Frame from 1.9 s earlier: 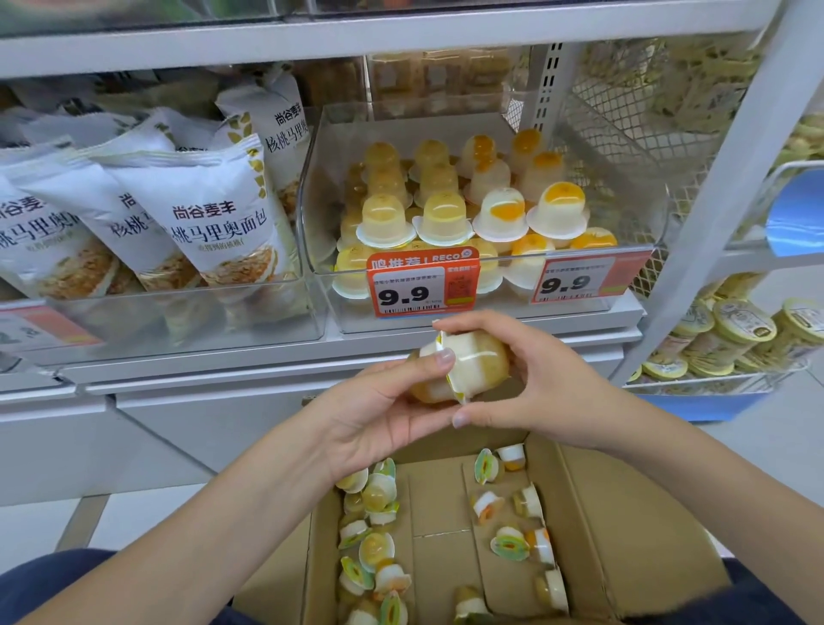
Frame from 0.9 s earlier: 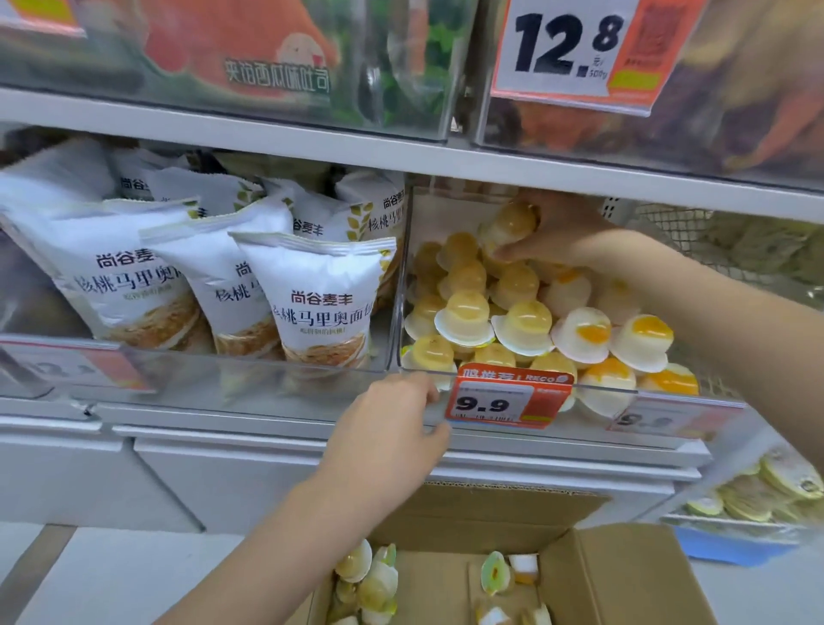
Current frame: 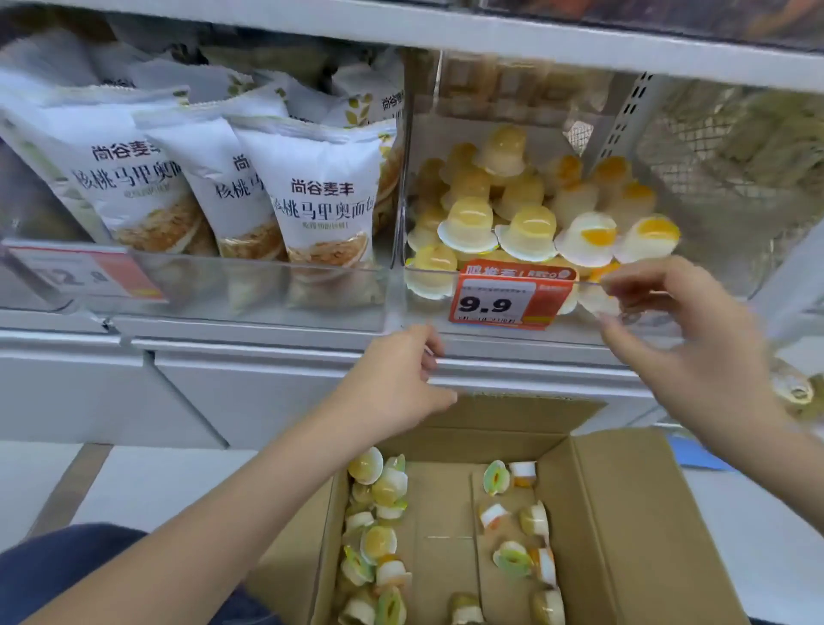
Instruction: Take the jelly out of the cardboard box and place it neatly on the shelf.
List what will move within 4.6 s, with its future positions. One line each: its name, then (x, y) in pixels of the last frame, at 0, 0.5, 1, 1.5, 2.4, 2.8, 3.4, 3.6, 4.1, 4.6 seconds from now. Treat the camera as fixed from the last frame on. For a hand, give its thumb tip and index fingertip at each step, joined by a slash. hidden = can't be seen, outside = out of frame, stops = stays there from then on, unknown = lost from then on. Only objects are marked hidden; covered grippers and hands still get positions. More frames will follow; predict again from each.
yellow jelly cup: (466, 610) (466, 610) (461, 596) (474, 608) (595, 412) (572, 403) (589, 369) (625, 211) (511, 171) (517, 177)
yellow jelly cup: (391, 608) (391, 608) hidden hidden (495, 430) (550, 410) (548, 370) (578, 214) hidden hidden
left hand: (457, 388)/(446, 351) (380, 571)/(397, 566) (404, 623)/(410, 613) (401, 615)/(410, 597) (488, 396)/(506, 410) (582, 431)/(558, 392) (588, 403)/(559, 376) (502, 358)/(476, 318) (477, 351)/(446, 305) (449, 380)/(434, 345)
right hand: (590, 317)/(596, 281) (491, 586)/(481, 554) (448, 616)/(448, 588) (460, 608)/(463, 591) (559, 434)/(580, 379) (525, 452)/(532, 361) (543, 399)/(546, 321) (569, 232)/(598, 173) (486, 199)/(516, 136) (559, 212)/(584, 156)

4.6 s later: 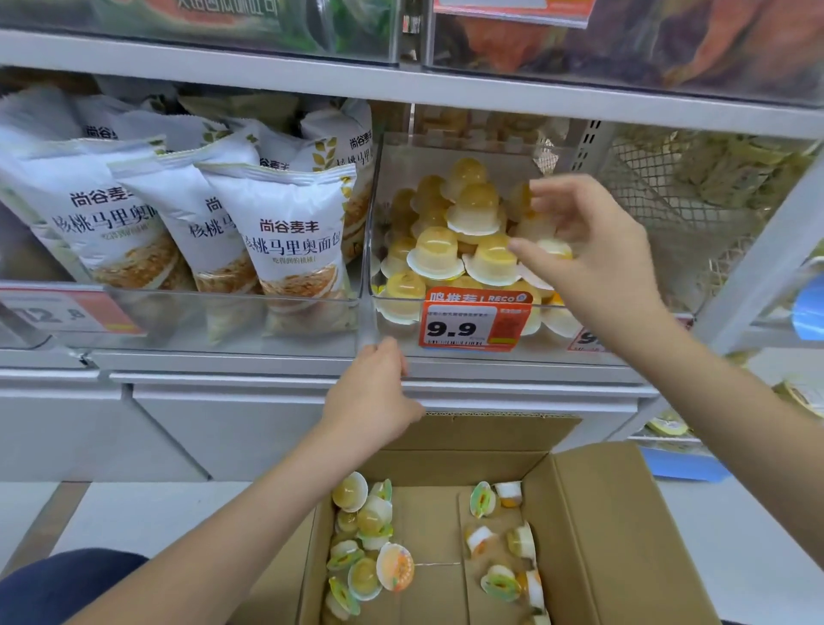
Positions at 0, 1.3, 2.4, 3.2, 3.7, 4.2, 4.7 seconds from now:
yellow jelly cup: (501, 582) (487, 585) (509, 386) (519, 374) (586, 186) (523, 168) (517, 187)
yellow jelly cup: (364, 577) (366, 568) (461, 399) (474, 385) (550, 190) hidden hidden
left hand: (422, 402)/(406, 369) (385, 578)/(363, 559) (479, 366)/(505, 372) (505, 356)/(512, 368) (438, 326)/(419, 331) (436, 321)/(418, 337) (437, 336)/(416, 332)
right hand: (510, 243)/(529, 193) (488, 587)/(476, 569) (486, 397)/(480, 359) (486, 412)/(480, 339) (540, 189)/(564, 180) (506, 201)/(518, 155) (514, 213)/(515, 153)

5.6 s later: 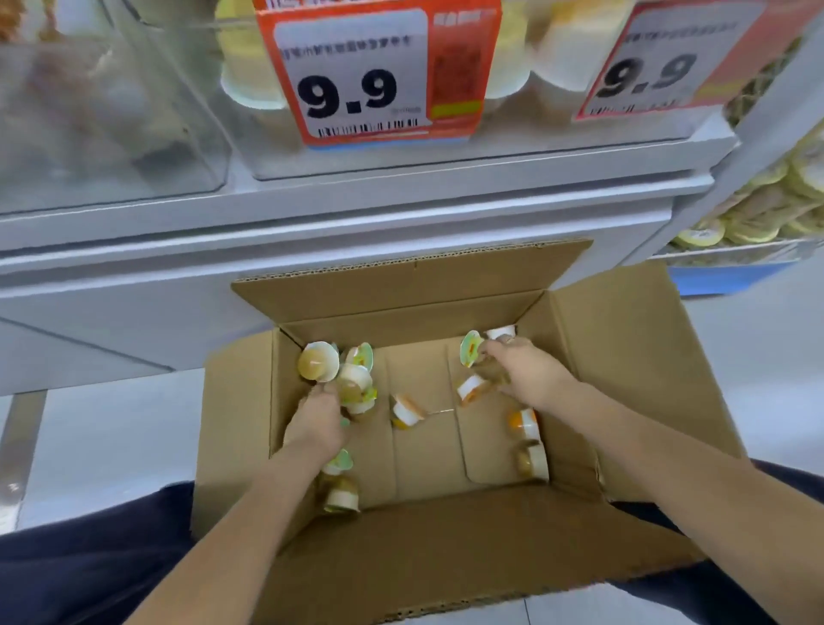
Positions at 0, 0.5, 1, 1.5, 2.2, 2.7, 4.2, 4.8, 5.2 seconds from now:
yellow jelly cup: (472, 348) (469, 350) (471, 320) (507, 273) (506, 237) outside outside stops
yellow jelly cup: (353, 381) (353, 381) (365, 377) (413, 267) (418, 255) outside hidden hidden hidden
left hand: (342, 427)/(341, 393) (384, 396)/(337, 397) (382, 399)/(355, 358) (490, 253)/(490, 234) (487, 224)/(518, 231) (409, 143)/(361, 111) (366, 359)/(372, 322) (385, 434)/(385, 406) (420, 419)/(402, 396)
right hand: (502, 385)/(481, 351) (474, 367)/(471, 334) (476, 345)/(469, 294) (464, 336)/(444, 147) (437, 329)/(434, 162) outside (498, 331)/(496, 295) (468, 402)/(468, 370) (456, 388)/(467, 372)

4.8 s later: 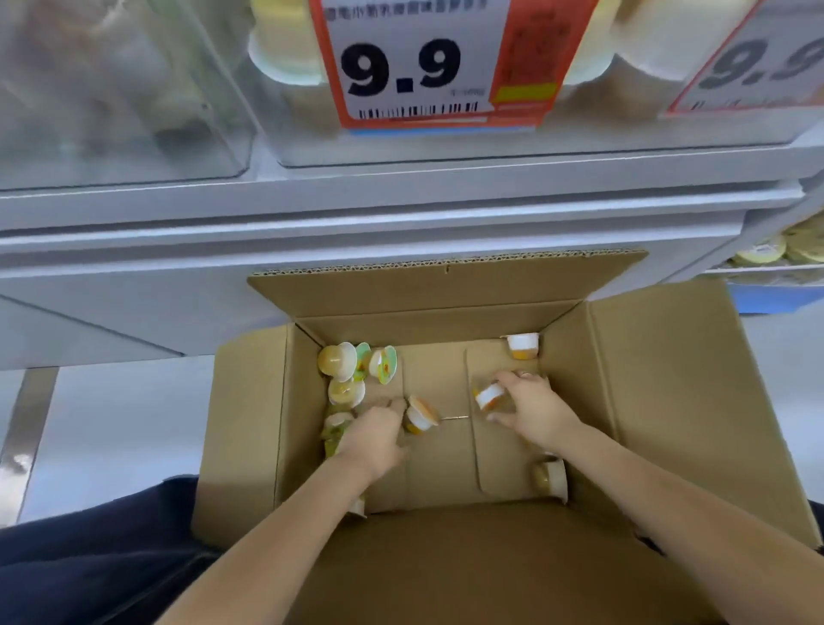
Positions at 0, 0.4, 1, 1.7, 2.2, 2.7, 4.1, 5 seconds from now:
orange and white jelly cup: (491, 396) (491, 395) (533, 282) (670, 132) (686, 184) hidden outside outside
orange and white jelly cup: (420, 415) (425, 412) (469, 322) (592, 256) (555, 265) hidden hidden hidden
orange and white jelly cup: (553, 453) (553, 453) (553, 453) (553, 453) (553, 453) (553, 453) (553, 453) (546, 435)
left hand: (398, 440)/(399, 410) (433, 425)/(416, 399) (496, 371)/(472, 300) (726, 186)/(677, 175) (646, 173)/(636, 190) (520, 114)/(467, 69) (483, 233)/(476, 149) (529, 463)/(533, 422)
right hand: (487, 412)/(488, 378) (474, 395)/(486, 379) (535, 278)/(520, 258) (665, 198)/(588, 38) (643, 343)/(553, 109) unknown

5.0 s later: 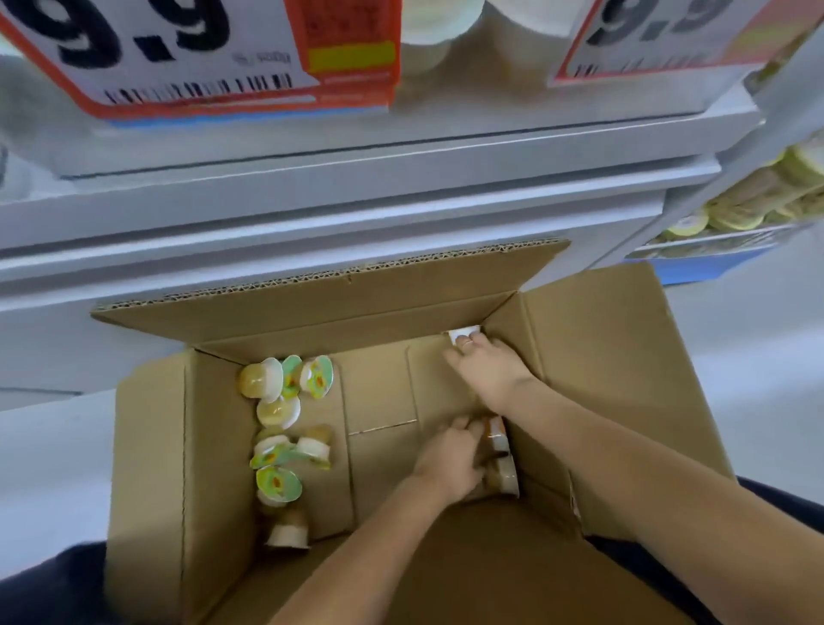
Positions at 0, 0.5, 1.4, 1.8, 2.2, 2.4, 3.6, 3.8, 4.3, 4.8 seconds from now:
orange and white jelly cup: (463, 339) (464, 336) (470, 338) (536, 417) hidden hidden hidden outside outside outside
orange and white jelly cup: (492, 434) (471, 422) (369, 364) hidden hidden hidden hidden hidden hidden hidden
left hand: (478, 465)/(480, 419) (483, 435)/(482, 417) (383, 395)/(377, 315) (441, 553)/(397, 399) unknown
right hand: (483, 377)/(450, 346) (461, 355)/(484, 323) (480, 361)/(464, 310) (538, 454)/(437, 309) (434, 424)/(317, 208) unknown

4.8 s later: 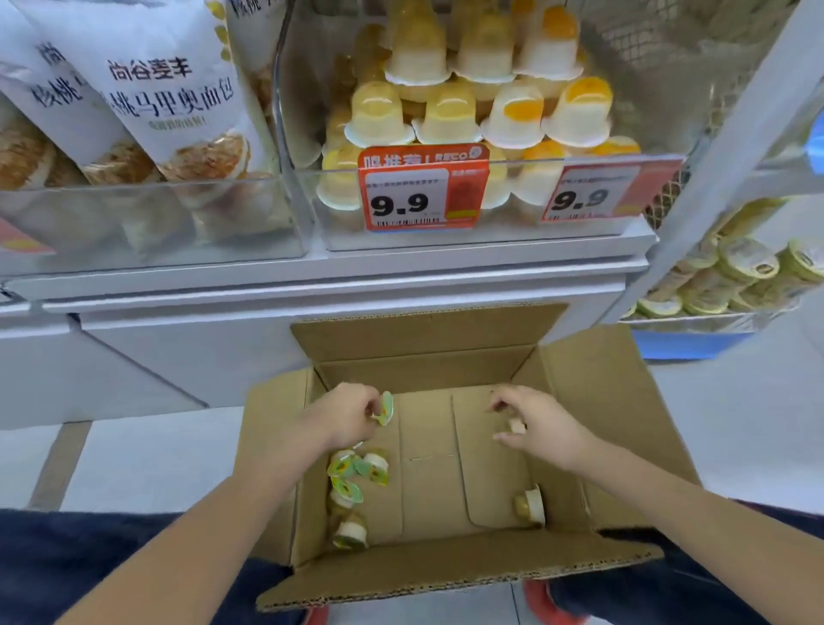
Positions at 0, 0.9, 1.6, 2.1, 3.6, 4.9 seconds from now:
yellow jelly cup: (373, 468) (394, 452) (487, 263) (477, 218) outside hidden
yellow jelly cup: (344, 464) (350, 466) (427, 307) (431, 249) hidden hidden
left hand: (369, 425)/(376, 418) (347, 461)/(357, 452) (433, 270)/(464, 281) (456, 202)/(482, 217) (356, 229)/(369, 205) (357, 426)/(373, 413)
right hand: (490, 440)/(484, 414) (388, 468)/(386, 443) (476, 267)/(464, 229) (451, 277)/(435, 196) outside (475, 424)/(466, 393)

